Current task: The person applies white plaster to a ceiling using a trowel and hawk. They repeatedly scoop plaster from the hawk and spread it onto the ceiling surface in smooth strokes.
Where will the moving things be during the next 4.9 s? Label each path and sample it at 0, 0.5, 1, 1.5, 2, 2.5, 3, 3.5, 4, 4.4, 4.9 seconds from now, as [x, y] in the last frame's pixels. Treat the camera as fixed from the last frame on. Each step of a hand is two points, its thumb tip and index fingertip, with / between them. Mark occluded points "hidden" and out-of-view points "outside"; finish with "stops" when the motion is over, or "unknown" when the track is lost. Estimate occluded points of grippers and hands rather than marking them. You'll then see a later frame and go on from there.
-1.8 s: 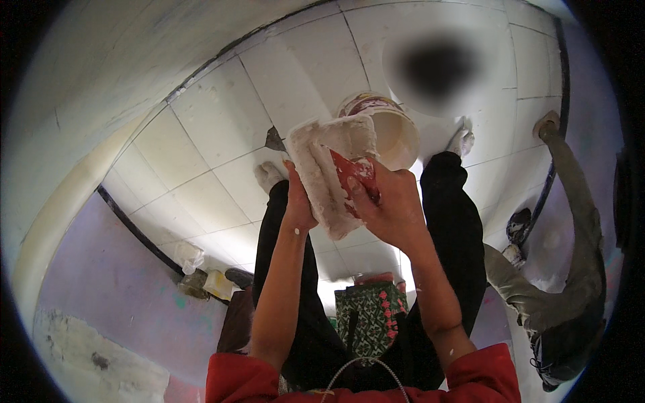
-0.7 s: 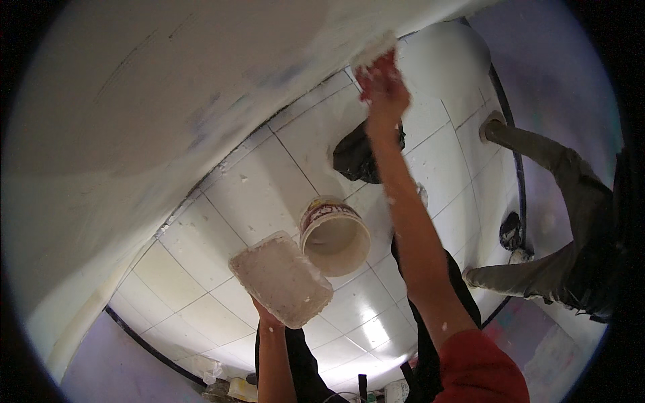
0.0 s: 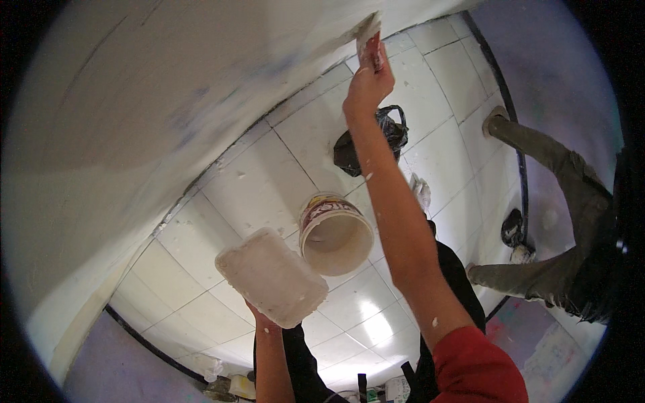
rectangular plaster-covered tray: [272, 277] [268, 280] [270, 275] [261, 278] [258, 287] [261, 281] [258, 281] [255, 284] [257, 284] [256, 279] [261, 274]
red plastic putty scraper: [370, 42] [367, 67] [358, 64] [368, 37] [335, 49] [399, 56] [357, 51] [257, 128] [361, 40] [356, 82] [288, 83]
left hand: [240, 282]/[260, 261] [236, 283]/[255, 263] [240, 280]/[258, 261] [234, 282]/[251, 262] [231, 288]/[247, 269] [237, 284]/[251, 267] [228, 290]/[247, 270] [225, 290]/[243, 269] [227, 287]/[248, 266] [229, 286]/[248, 266] [232, 282]/[250, 261]
right hand: [366, 53]/[375, 39] [355, 73]/[360, 59] [355, 69]/[358, 62] [373, 45]/[375, 37] [306, 75]/[325, 49] [392, 68]/[402, 54] [361, 61]/[367, 44] [272, 137]/[273, 117] [365, 50]/[372, 36] [352, 88]/[359, 69] [276, 102]/[294, 69]

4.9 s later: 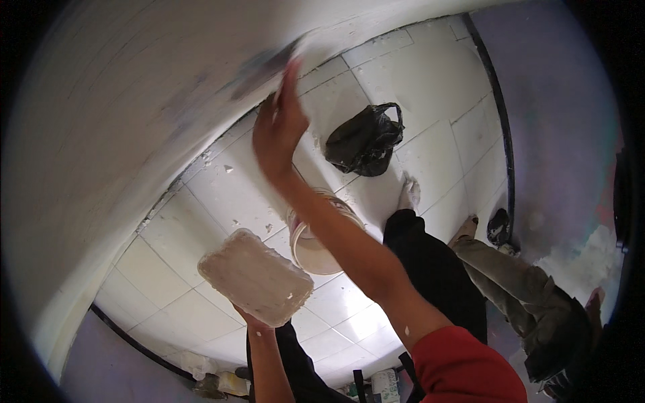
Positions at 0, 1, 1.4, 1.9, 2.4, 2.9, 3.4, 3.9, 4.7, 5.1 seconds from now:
rectangular plaster-covered tray: [255, 277] [246, 285] [248, 284] [253, 282] [246, 292] [236, 301] [241, 296] [237, 294] stops
red plastic putty scraper: [290, 77] [356, 47] [255, 124] [385, 42] [308, 77] [308, 103] [309, 90] [193, 182] [345, 78] [255, 116]
left hand: [226, 287]/[242, 264] [217, 292]/[233, 270] [217, 291]/[234, 268] [225, 291]/[240, 271] [218, 300]/[232, 277] [208, 311]/[221, 284] [214, 305]/[229, 280] [209, 306]/[223, 282] [211, 304]/[226, 279] [208, 305]/[220, 280]
right hand: [275, 97]/[298, 62] [361, 46]/[362, 35] [268, 138]/[273, 108] [388, 49]/[394, 34] [310, 79]/[315, 65] [279, 114]/[294, 87] [306, 99]/[311, 78] [207, 190]/[202, 164] [345, 81]/[359, 58] [246, 134]/[257, 107]

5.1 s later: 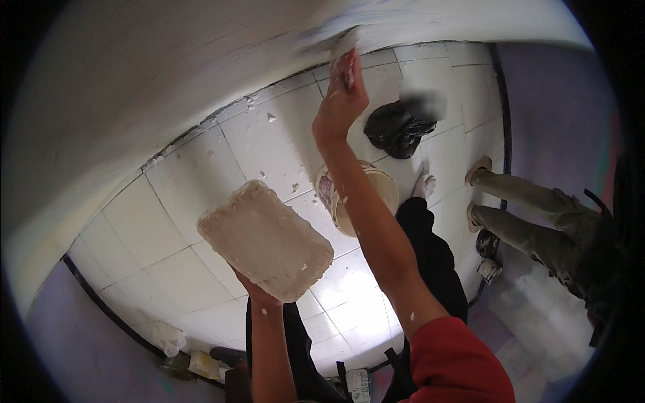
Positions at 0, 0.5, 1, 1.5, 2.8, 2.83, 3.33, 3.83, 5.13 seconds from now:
rectangular plaster-covered tray: [265, 241] [274, 241] [271, 243] [253, 259] [557, 309] [567, 314] hidden hidden [295, 262]
red plastic putty scraper: [346, 59] [372, 49] [389, 60] [265, 139] [591, 290] [598, 297] hidden hidden [320, 253]
left hand: [230, 251]/[248, 224] [240, 249]/[260, 223] [239, 254]/[259, 228] [223, 269]/[244, 239] [571, 304]/[565, 267] [582, 312]/[577, 274] unknown
right hand: [332, 72]/[349, 53] [358, 55]/[380, 42] [385, 64]/[396, 52] [277, 151]/[276, 130] [594, 289]/[591, 274] [601, 295]/[599, 279] unknown

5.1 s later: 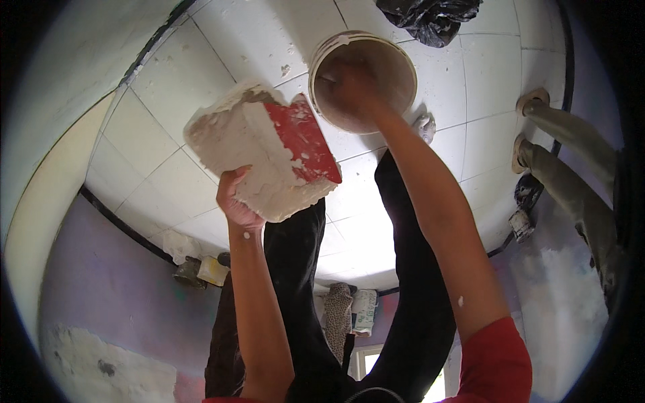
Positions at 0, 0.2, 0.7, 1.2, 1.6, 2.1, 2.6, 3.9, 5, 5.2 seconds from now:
rectangular plaster-covered tray: [258, 151] [280, 143] [316, 134] [319, 131] [306, 137] [353, 290] hidden hidden hidden hidden
red plastic putty scraper: [294, 141] [313, 139] [340, 141] [345, 137] [338, 138] [476, 361] hidden hidden hidden hidden
small purple-rimmed plastic cup: [334, 78] [351, 81] [381, 106] [382, 105] [367, 77] [337, 24] hidden hidden hidden hidden
left hand: [239, 168]/[248, 140] [261, 159]/[268, 135] [296, 142]/[299, 108] [301, 143]/[301, 110] [284, 147]/[283, 118] [145, 278]/[291, 190] unknown
right hand: [339, 82]/[337, 63] [355, 79]/[356, 62] [390, 105]/[388, 74] [385, 105]/[383, 76] [371, 78]/[366, 69] [472, 392]/[550, 297] unknown

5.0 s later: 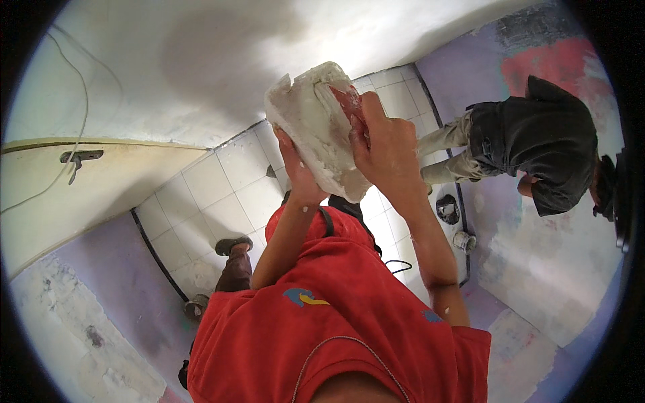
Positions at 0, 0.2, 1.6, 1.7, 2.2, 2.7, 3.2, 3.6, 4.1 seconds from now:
rectangular plaster-covered tray: [319, 130] [319, 133] [318, 131] [310, 132] [299, 151] [294, 147] [284, 143] [291, 147] [296, 149]
red plastic putty scraper: [348, 114] [341, 126] [332, 132] [336, 134] [322, 122] [283, 134] [293, 104] [288, 114] [274, 123]
left hand: [272, 131]/[304, 99] [276, 127]/[309, 100] [291, 138]/[309, 115] [280, 139]/[303, 115] [255, 146]/[279, 123] [247, 139]/[270, 117] [236, 132]/[265, 111] [244, 135]/[271, 115] [250, 136]/[275, 117]
right hand: [357, 127]/[364, 112] [348, 137]/[354, 119] [340, 148]/[348, 132] [349, 143]/[358, 127] [329, 136]/[327, 117] [301, 145]/[298, 126] [302, 108]/[297, 91] [302, 122]/[292, 105] [295, 131]/[278, 120]

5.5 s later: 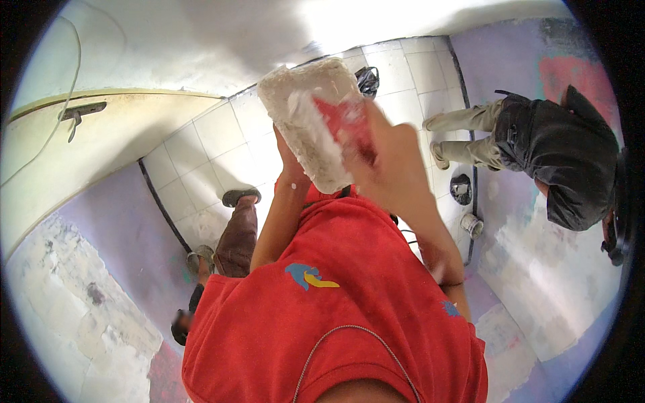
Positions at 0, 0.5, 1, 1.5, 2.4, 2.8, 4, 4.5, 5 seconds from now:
rectangular plaster-covered tray: [316, 123] [328, 132] [321, 123] [317, 116] [285, 107] [294, 106] [297, 124] [296, 132] [297, 130]
red plastic putty scraper: [336, 125] [337, 119] [332, 123] [325, 118] [300, 87] [295, 95] [322, 107] [308, 123] [293, 146]
left hand: [280, 109]/[302, 93] [288, 117]/[311, 96] [276, 116]/[302, 95] [279, 110]/[297, 87] [247, 112]/[262, 87] [246, 121]/[255, 92] [259, 129]/[275, 99] [257, 132]/[276, 105] [255, 134]/[273, 103]
right hand: [344, 135]/[348, 107] [347, 131]/[350, 104] [340, 138]/[343, 104] [334, 128]/[333, 97] [312, 106]/[307, 79] [315, 113]/[309, 87] [327, 125]/[325, 95] [319, 130]/[318, 103] [306, 150]/[307, 124]

